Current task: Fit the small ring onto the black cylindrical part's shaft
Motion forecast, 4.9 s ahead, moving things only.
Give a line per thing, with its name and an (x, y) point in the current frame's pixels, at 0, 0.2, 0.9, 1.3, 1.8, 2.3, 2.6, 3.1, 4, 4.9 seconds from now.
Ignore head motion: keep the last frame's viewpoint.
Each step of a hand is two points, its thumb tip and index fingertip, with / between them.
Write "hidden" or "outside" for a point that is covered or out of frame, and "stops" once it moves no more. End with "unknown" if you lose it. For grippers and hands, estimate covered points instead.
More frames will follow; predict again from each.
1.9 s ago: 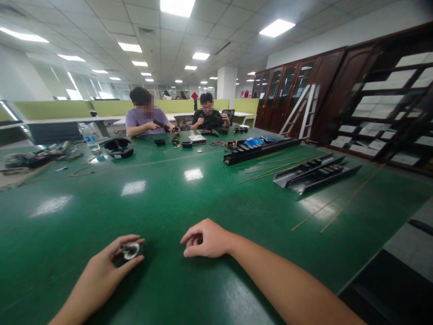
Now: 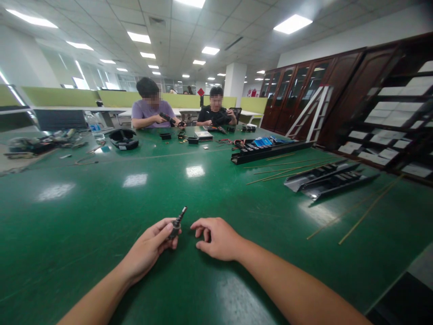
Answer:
black cylindrical part with silver collar and shaft: (176, 226) (174, 228) (180, 237) (182, 240) stops
left hand: (174, 224)/(181, 225) (178, 231)/(178, 225) (182, 244)/(176, 238) (185, 245)/(180, 240) (186, 245)/(182, 239) stops
right hand: (199, 247)/(190, 232) (197, 245)/(189, 230) (192, 249)/(186, 230) (192, 247)/(186, 233) (192, 245)/(188, 240) (192, 244)/(189, 241) stops

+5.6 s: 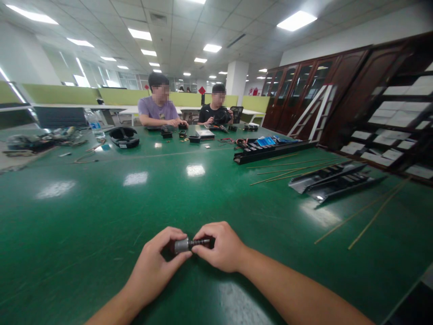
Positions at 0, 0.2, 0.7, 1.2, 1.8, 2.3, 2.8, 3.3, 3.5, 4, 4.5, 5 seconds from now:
left hand: (188, 250)/(186, 242) (188, 250)/(185, 241) (187, 250)/(184, 241) (187, 250)/(183, 241) (186, 248)/(183, 238) (186, 248)/(182, 237) (186, 246)/(182, 236) stops

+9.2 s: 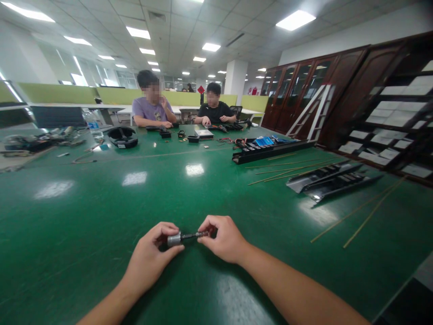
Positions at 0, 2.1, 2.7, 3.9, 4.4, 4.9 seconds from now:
right hand: (201, 240)/(199, 236) (191, 257)/(192, 249) (194, 257)/(196, 254) (192, 257)/(190, 253) (193, 257)/(190, 252) (195, 247)/(193, 243)

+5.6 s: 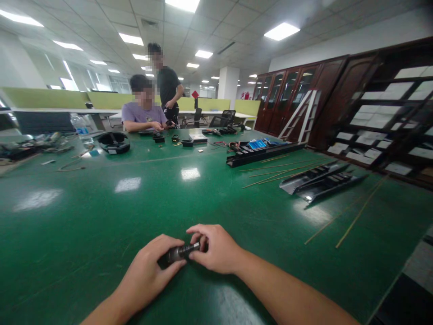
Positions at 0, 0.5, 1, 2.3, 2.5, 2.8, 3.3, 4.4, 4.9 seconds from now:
right hand: (192, 258)/(186, 235) (191, 261)/(185, 245) (192, 260)/(185, 248) (190, 259)/(187, 254) stops

